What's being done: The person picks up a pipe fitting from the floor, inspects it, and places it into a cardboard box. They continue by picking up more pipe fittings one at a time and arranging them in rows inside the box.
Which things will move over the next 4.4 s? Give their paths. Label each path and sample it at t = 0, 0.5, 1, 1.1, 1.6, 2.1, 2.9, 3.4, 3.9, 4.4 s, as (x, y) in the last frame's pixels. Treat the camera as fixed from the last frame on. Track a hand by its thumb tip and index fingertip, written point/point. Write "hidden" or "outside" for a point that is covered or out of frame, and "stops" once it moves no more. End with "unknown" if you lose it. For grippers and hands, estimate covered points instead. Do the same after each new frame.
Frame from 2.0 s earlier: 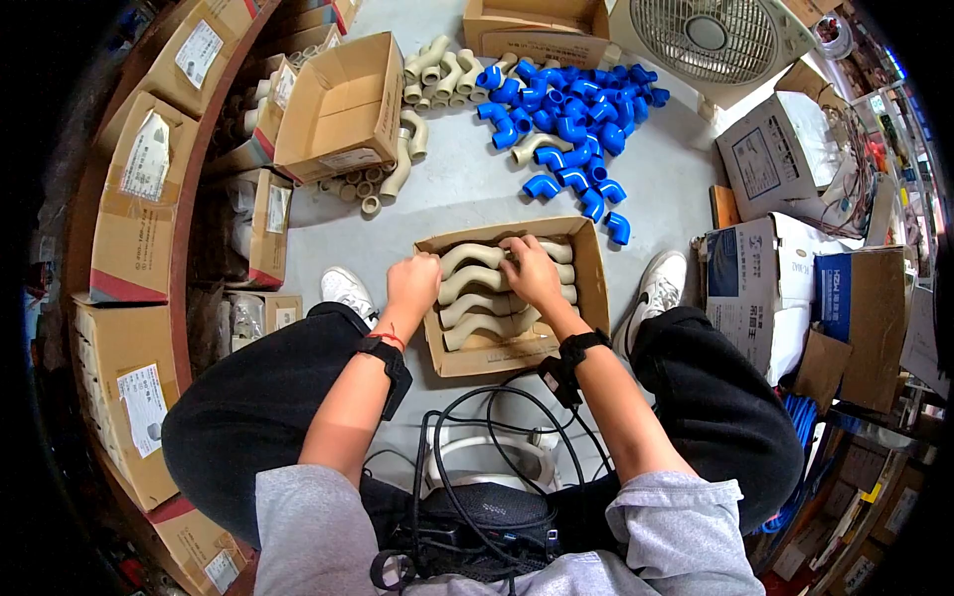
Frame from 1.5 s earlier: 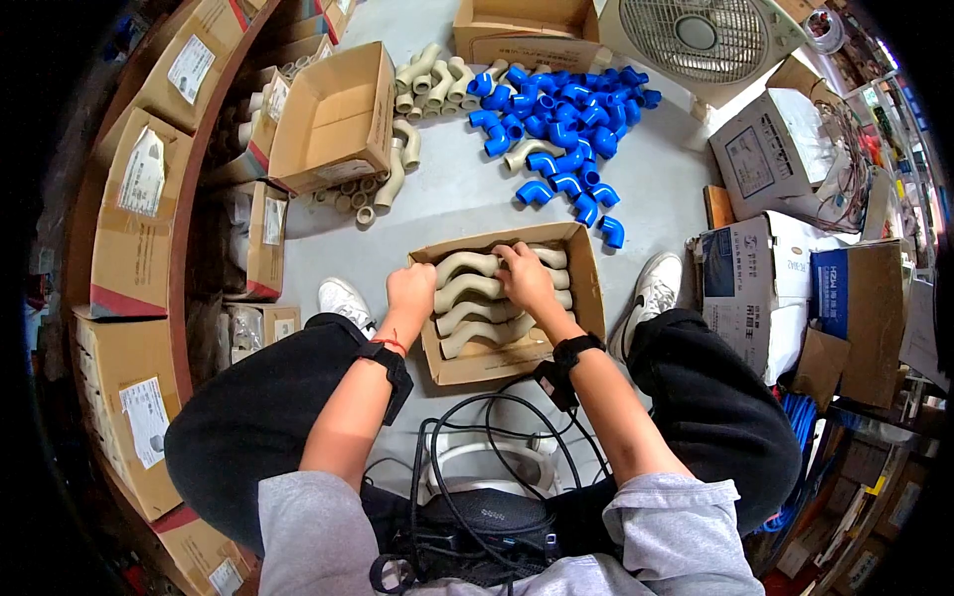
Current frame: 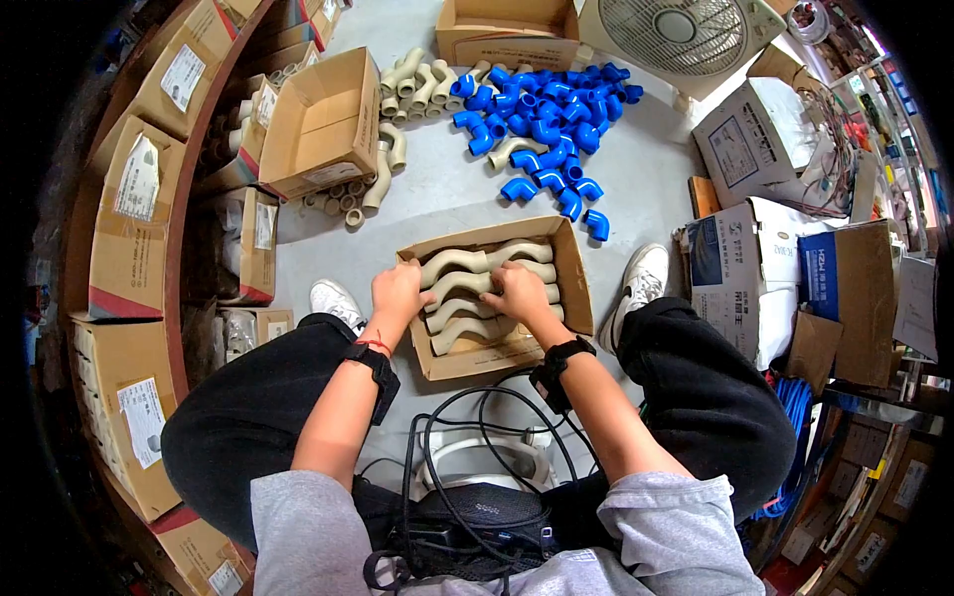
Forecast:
beige curved pipe fitting: (380, 179) (380, 179) (380, 179) (380, 179) (380, 179) (382, 166) (391, 183) (403, 201) (387, 265) (389, 276)
beige curved pipe fitting: (514, 146) (514, 146) (514, 146) (514, 146) (514, 146) (512, 138) (514, 136) (465, 183) (498, 323) (509, 323)
left hand: (430, 299)/(413, 277) (429, 302)/(413, 278) (429, 303)/(413, 281) (433, 299)/(413, 278) (385, 215)/(383, 202) (389, 200)/(377, 182) (396, 197)/(389, 193) (395, 209)/(402, 199) (377, 277)/(384, 264) (380, 290)/(386, 276)
right hand: (487, 299)/(500, 286) (484, 298)/(499, 289) (483, 297)/(501, 288) (485, 290)/(502, 284) (536, 200)/(533, 186) (505, 179)/(504, 150) (493, 162)/(503, 143) (489, 171)/(490, 177) (503, 300)/(518, 304) (531, 329)/(529, 306)

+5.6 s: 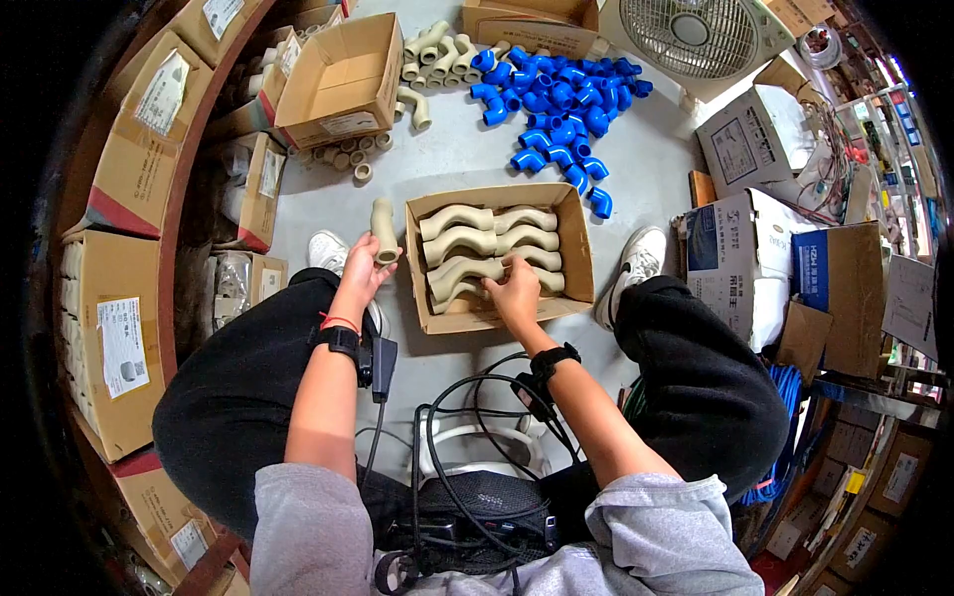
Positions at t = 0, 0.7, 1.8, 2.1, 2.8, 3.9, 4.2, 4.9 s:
beige curved pipe fitting: (383, 229) (379, 230) (439, 210) (457, 205) (469, 267) (473, 284) stops
beige curved pipe fitting: (468, 270) (464, 261) (455, 250) stops
left hand: (374, 236)/(383, 228) (370, 238)/(380, 230) (448, 233)/(443, 209) (460, 223)/(455, 224) (446, 287)/(439, 267) (443, 305)/(440, 294) stops
right hand: (488, 281)/(506, 266) (483, 274)/(503, 268) (462, 257)/(483, 235) (476, 240)/(491, 230) (496, 282)/(500, 279) (495, 302)/(505, 277) (493, 301)/(506, 286) (493, 299)/(508, 292)

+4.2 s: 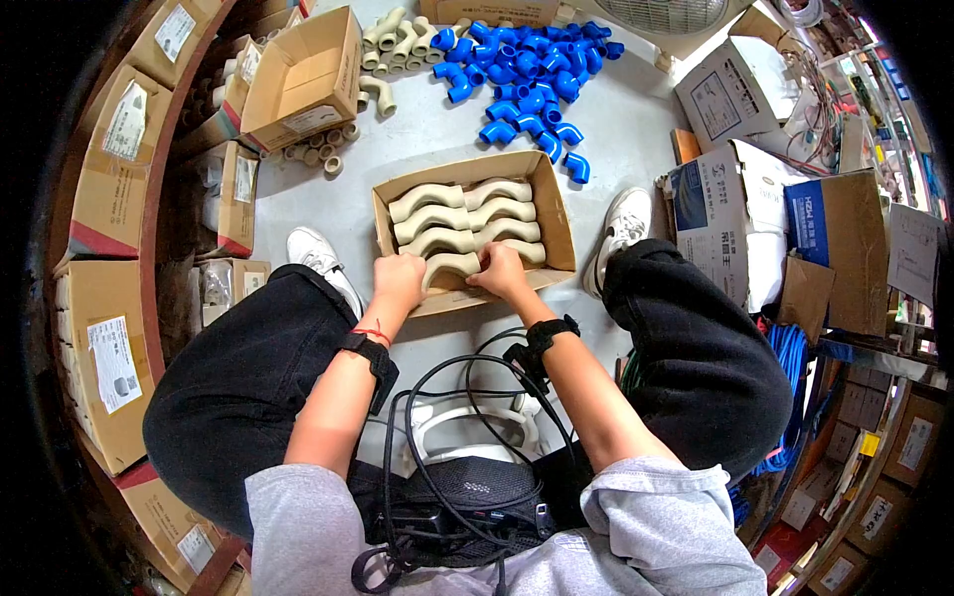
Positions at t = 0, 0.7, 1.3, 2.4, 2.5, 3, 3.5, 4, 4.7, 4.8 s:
cardboard box with rows of fittings: (474, 234) (474, 234) (469, 234) (464, 208) (460, 208) (460, 211) (461, 205) stops
beige curved pipe fitting: (450, 264) (450, 264) (426, 238) stops
left hand: (421, 288)/(412, 277) (417, 286)/(412, 276) (390, 223)/(373, 226) (375, 192)/(371, 186) (373, 192)/(368, 185) (371, 193)/(362, 190) (383, 204)/(372, 211) (380, 211)/(376, 210) stops
right hand: (472, 278)/(484, 261) (472, 277)/(486, 268) (531, 206)/(537, 212) (550, 185)/(560, 191) (548, 186)/(557, 191) (547, 190)/(552, 189) (547, 199)/(548, 189) (540, 202)/(549, 190) stops

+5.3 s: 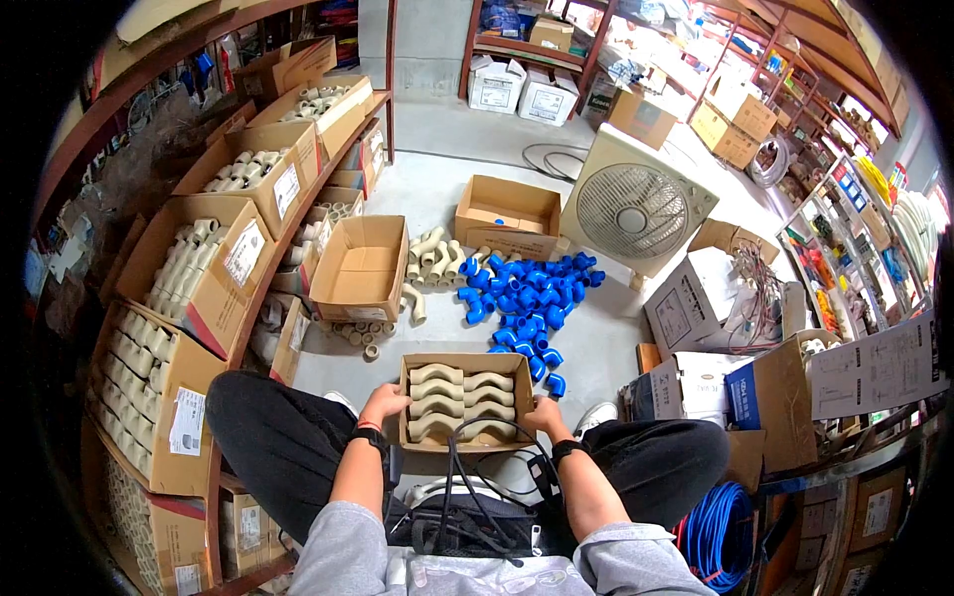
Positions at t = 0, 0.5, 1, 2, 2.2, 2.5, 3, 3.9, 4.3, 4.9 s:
beige curved pipe fitting: (414, 298) (414, 298) (414, 298) (421, 305) (433, 321) (467, 343) (509, 385) (493, 431) (486, 437) (485, 425)
left hand: (410, 401)/(405, 393) (404, 396)/(401, 390) (408, 344)/(406, 336) (435, 325)/(432, 323) (445, 316)/(444, 315) (474, 335)/(477, 336) (503, 411)/(504, 404) (439, 410)/(440, 405) stops
right hand: (524, 414)/(530, 402) (524, 411)/(531, 402) (540, 390)/(546, 388) (521, 398)/(533, 399) (525, 389)/(540, 386) (505, 361)/(501, 373) (503, 400)/(507, 413) (515, 436)/(508, 427) (508, 441)/(498, 429) (505, 425)/(502, 415)

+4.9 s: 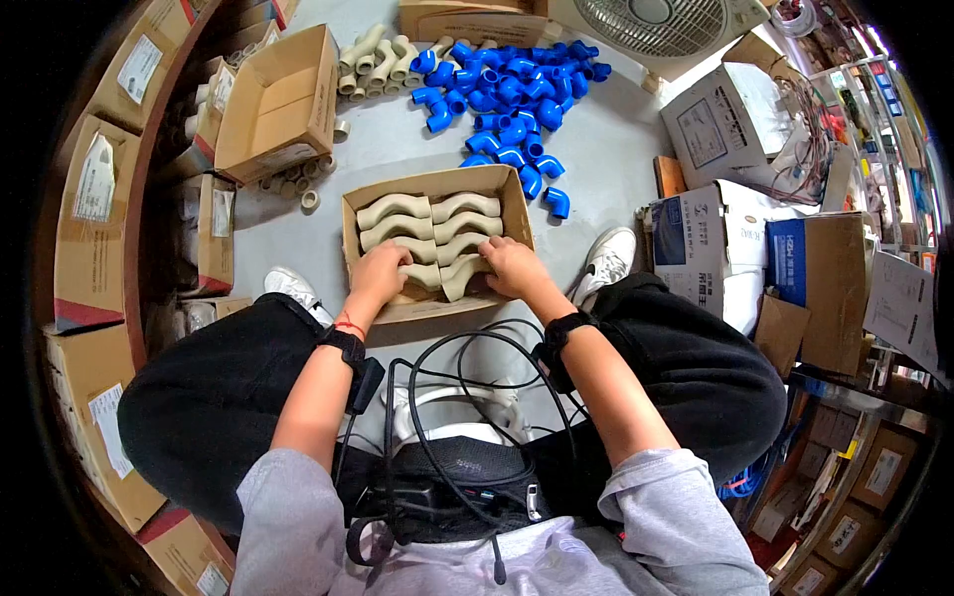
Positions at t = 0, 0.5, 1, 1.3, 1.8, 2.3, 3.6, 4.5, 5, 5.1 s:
pair of beige curved pipe fittings: hidden hidden hidden hidden (370, 75) (370, 75) (405, 46) (707, 36) (527, 75) (487, 132)
left hand: (402, 274)/(404, 262) (401, 273)/(406, 261) (402, 275)/(407, 261) (402, 275)/(407, 261) (395, 218)/(395, 205) (378, 111)/(378, 90) (365, 33)/(380, 63) (306, 2)/(464, 74) (326, 70)/(398, 92) (317, 77)/(375, 94)
right hand: (495, 268)/(489, 255) (493, 223)/(492, 216) (481, 196)/(482, 187) (484, 197)/(481, 188) (480, 181)/(488, 161) (496, 169)/(520, 146) (503, 160)/(534, 131) (605, 103)/outside (526, 151)/(550, 76) (519, 173)/(530, 116)

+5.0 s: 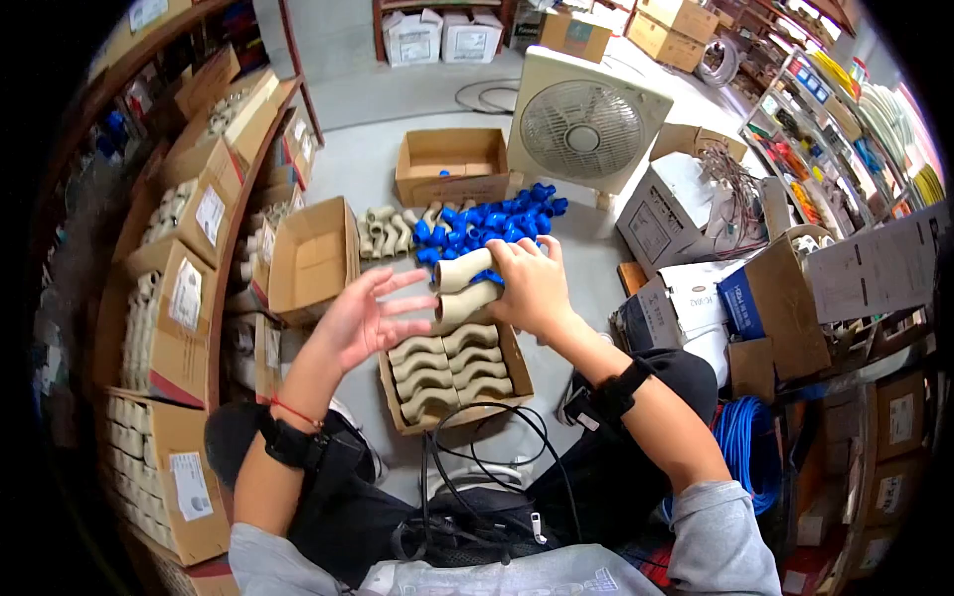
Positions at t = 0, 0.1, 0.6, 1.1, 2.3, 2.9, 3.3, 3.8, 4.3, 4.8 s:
pair of beige curved pipe fittings: (468, 285) (470, 301) (466, 342) stops
pair of beige curved pipe fittings: hidden hidden (387, 217) (387, 217) (387, 217) (387, 217) (387, 217) (387, 217) (407, 221) (476, 382)
left hand: (385, 269)/(419, 277) (377, 270)/(405, 276) (360, 271)/(385, 277) (367, 278)/(390, 282) (340, 275)/(360, 279) (306, 283)/(322, 287) (303, 285)/(320, 286) (302, 283)/(319, 283) (304, 274)/(323, 279) (352, 293)/(375, 289)
right hand: (491, 300)/(495, 256) (494, 312)/(493, 276) (488, 363)/(483, 338) (483, 369)/(472, 343) (417, 278)/(419, 258) (397, 236)/(421, 215) (402, 237)/(425, 218) (402, 240)/(422, 228) (428, 237)/(447, 217) (500, 393)/(501, 362)

